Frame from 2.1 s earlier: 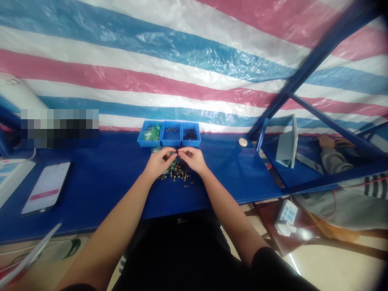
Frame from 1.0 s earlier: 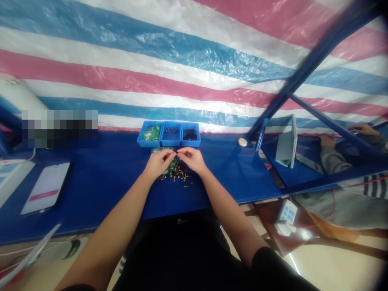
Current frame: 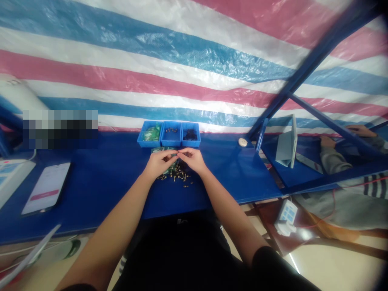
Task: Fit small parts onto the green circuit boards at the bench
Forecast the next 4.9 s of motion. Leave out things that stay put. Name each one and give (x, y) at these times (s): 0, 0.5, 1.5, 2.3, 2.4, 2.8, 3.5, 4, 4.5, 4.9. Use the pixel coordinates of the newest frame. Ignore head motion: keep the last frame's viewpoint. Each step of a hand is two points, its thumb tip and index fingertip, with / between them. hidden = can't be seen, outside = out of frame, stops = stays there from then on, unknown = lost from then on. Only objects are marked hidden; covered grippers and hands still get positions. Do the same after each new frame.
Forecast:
left hand: (177, 158)/(177, 153) (176, 155)/(177, 152) (170, 152)/(173, 148) (175, 156)/(175, 151) stops
right hand: (179, 155)/(178, 153) (179, 155)/(179, 152) (191, 150)/(188, 146) (184, 153)/(182, 152) (181, 154)/(180, 154) stops

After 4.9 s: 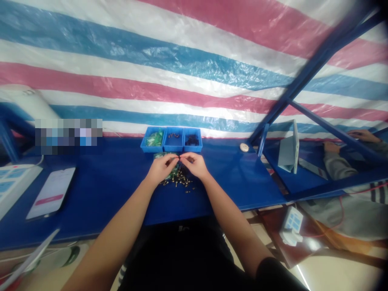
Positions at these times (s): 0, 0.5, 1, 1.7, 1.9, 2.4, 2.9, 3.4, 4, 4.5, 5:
small black part: (179, 158) (180, 157) (179, 158) (180, 157) (180, 157) (180, 157) (187, 152) hidden hidden hidden hidden
right hand: (181, 160)/(180, 157) (181, 159)/(180, 158) (181, 160)/(179, 157) (181, 159)/(181, 158) (182, 158)/(181, 157) (183, 156)/(181, 156) (188, 151)/(188, 152) (196, 148)/(196, 143) (191, 158)/(187, 152) (191, 159)/(184, 153) (191, 159)/(188, 155)

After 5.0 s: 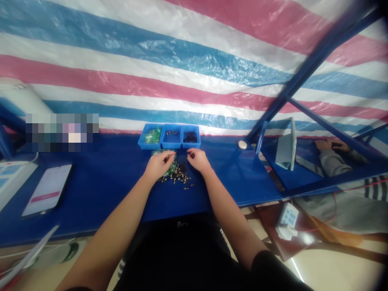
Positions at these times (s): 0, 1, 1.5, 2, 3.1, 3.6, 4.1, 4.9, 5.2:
small black part: (187, 153) (177, 156) stops
right hand: (189, 156)/(186, 153) (179, 157)/(180, 157) (178, 157)/(178, 154) stops

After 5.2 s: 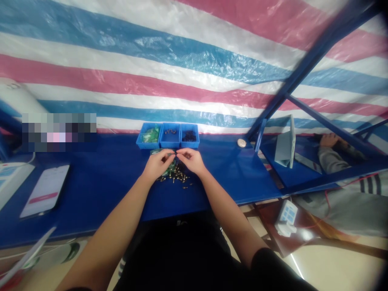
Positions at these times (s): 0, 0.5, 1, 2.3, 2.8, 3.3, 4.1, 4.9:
small black part: hidden hidden hidden hidden hidden hidden (186, 153) (176, 155)
right hand: (178, 155)/(177, 152) (179, 155)/(178, 152) (178, 156)/(177, 155) (180, 155)/(179, 154) (183, 152)/(182, 154) (188, 149)/(185, 143) (186, 151)/(185, 152) (176, 156)/(175, 156)

